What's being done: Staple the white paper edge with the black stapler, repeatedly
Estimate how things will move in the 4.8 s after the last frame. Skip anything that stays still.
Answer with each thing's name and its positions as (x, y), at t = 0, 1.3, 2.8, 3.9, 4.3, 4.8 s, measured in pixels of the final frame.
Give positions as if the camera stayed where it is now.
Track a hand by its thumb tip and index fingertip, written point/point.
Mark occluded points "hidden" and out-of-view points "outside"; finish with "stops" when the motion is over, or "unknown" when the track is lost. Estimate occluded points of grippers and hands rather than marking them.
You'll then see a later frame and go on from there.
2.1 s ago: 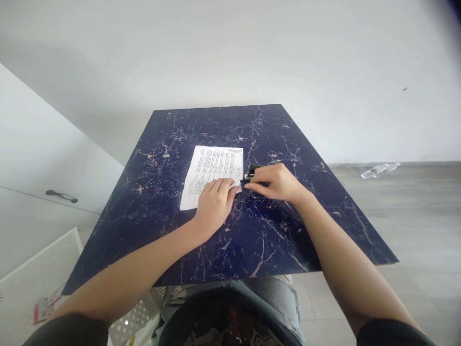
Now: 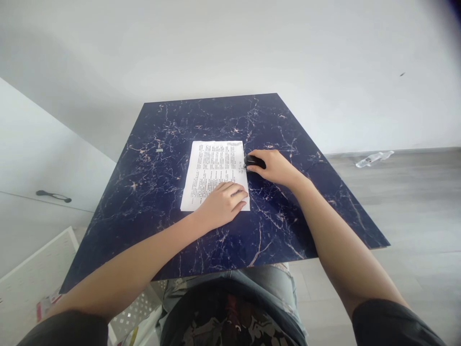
white printed paper: (216, 174) (220, 182) (221, 194) (220, 188) stops
left hand: (244, 201)/(248, 198) (242, 201)/(244, 193) (247, 203)/(248, 186) (239, 197)/(248, 180) (239, 195)/(248, 176) (238, 195)/(248, 175)
right hand: (250, 167)/(246, 161) (261, 169)/(246, 160) (262, 169)/(248, 161) (262, 171)/(247, 165) (262, 171)/(247, 166) (252, 155)/(244, 162)

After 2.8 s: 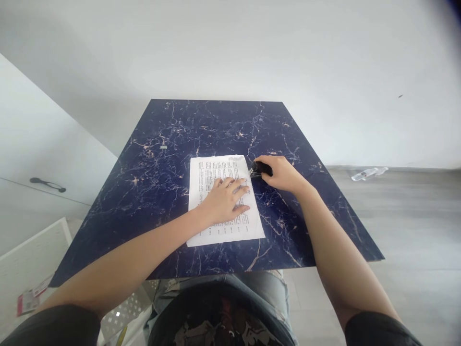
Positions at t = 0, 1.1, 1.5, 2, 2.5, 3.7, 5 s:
white printed paper: (223, 196) (223, 190) (221, 188) stops
left hand: (248, 207)/(250, 190) (241, 200)/(251, 184) (241, 198)/(251, 180) stops
right hand: (265, 175)/(252, 165) (265, 176)/(251, 169) (265, 177)/(251, 170) (258, 160)/(248, 166) (256, 162)/(250, 170) (251, 167)/(253, 174) (262, 159)/(262, 172)

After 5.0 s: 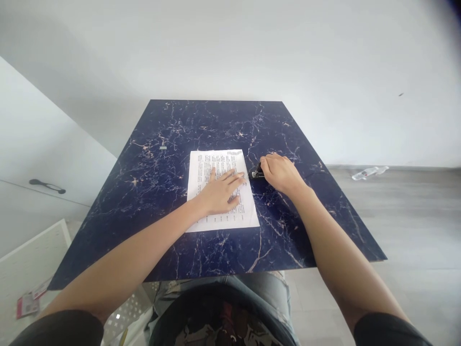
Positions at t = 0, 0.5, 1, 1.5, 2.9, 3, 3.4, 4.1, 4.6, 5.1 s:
white printed paper: (220, 187) (219, 190) (217, 193) (219, 191) (221, 199) (223, 204) (224, 205) stops
left hand: (239, 197)/(249, 181) (239, 198)/(249, 183) (241, 198)/(249, 184) (241, 171)/(249, 171) (243, 169)/(249, 170) (243, 170)/(249, 172) (245, 171)/(251, 173) stops
right hand: (262, 159)/(262, 172) (263, 158)/(264, 171) (262, 159)/(265, 171) (262, 159)/(265, 171) (261, 158)/(259, 173) (260, 159)/(258, 173) (259, 158)/(258, 172) (257, 160)/(257, 175) (254, 165)/(257, 176) (251, 170)/(253, 177)

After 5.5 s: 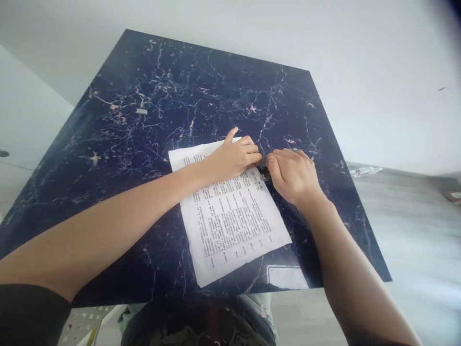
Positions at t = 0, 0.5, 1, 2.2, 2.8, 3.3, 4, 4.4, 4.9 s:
white printed paper: (226, 204) (223, 205) (220, 204) (213, 181) (214, 179) (219, 174) stops
black stapler: (273, 172) (278, 171) (281, 162) (283, 159) stops
left hand: (255, 162)/(258, 167) (255, 163)/(260, 167) (253, 183)/(238, 161) (243, 217)/(248, 208) (239, 237)/(251, 235) (240, 225)/(260, 220) (152, 125)/(154, 110) (140, 125)/(151, 118) (148, 122)/(155, 115)
right hand: (269, 159)/(268, 173) (286, 151)/(279, 167) (297, 142)/(287, 159) (277, 164)/(284, 153) (275, 161)/(283, 153) (277, 158)/(289, 155) (280, 159)/(290, 156) (281, 162)/(287, 154) (281, 161)/(286, 152)

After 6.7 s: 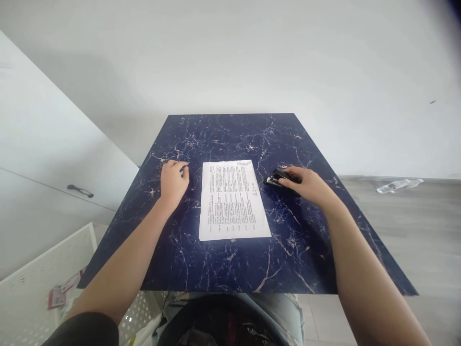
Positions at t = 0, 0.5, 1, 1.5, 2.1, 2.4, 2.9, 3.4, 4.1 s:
white printed paper: (231, 197) (242, 198) (238, 202) stops
black stapler: (284, 179) (253, 182) (241, 193) (241, 194) (241, 194) (244, 183) (245, 180) (239, 194) (234, 189)
left hand: (188, 168)/(190, 165) (227, 203)/(226, 183) (228, 203)/(227, 183) (226, 202)/(226, 192) (221, 195)/(222, 191) (205, 166)/(220, 170) (195, 169)/(198, 175) (229, 193)/(235, 179) (234, 208)/(241, 191)
right hand: (281, 182)/(282, 175) (254, 187)/(251, 170) (259, 179)/(253, 175) (254, 188)/(246, 186) (247, 199)/(246, 193) (258, 195)/(248, 187) (250, 188)/(250, 180) (239, 202)/(243, 180) (250, 206)/(239, 206)

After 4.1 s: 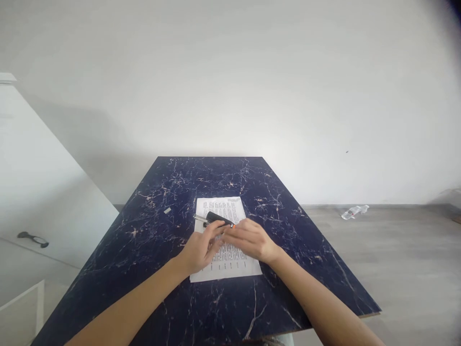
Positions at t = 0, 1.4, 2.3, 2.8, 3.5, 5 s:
black stapler: (219, 222) (221, 224) (219, 226) (220, 225) (221, 224) (251, 199)
left hand: (219, 240)/(225, 224) (167, 213)/(170, 210) (202, 219)/(206, 219) (201, 219)/(205, 219) (200, 222)/(201, 215) (198, 219)/(195, 208)
right hand: (233, 237)/(223, 237) (268, 202)/(262, 199) (227, 232)/(223, 215) (227, 231)/(221, 221) (228, 235)/(221, 222) (249, 201)/(251, 197)

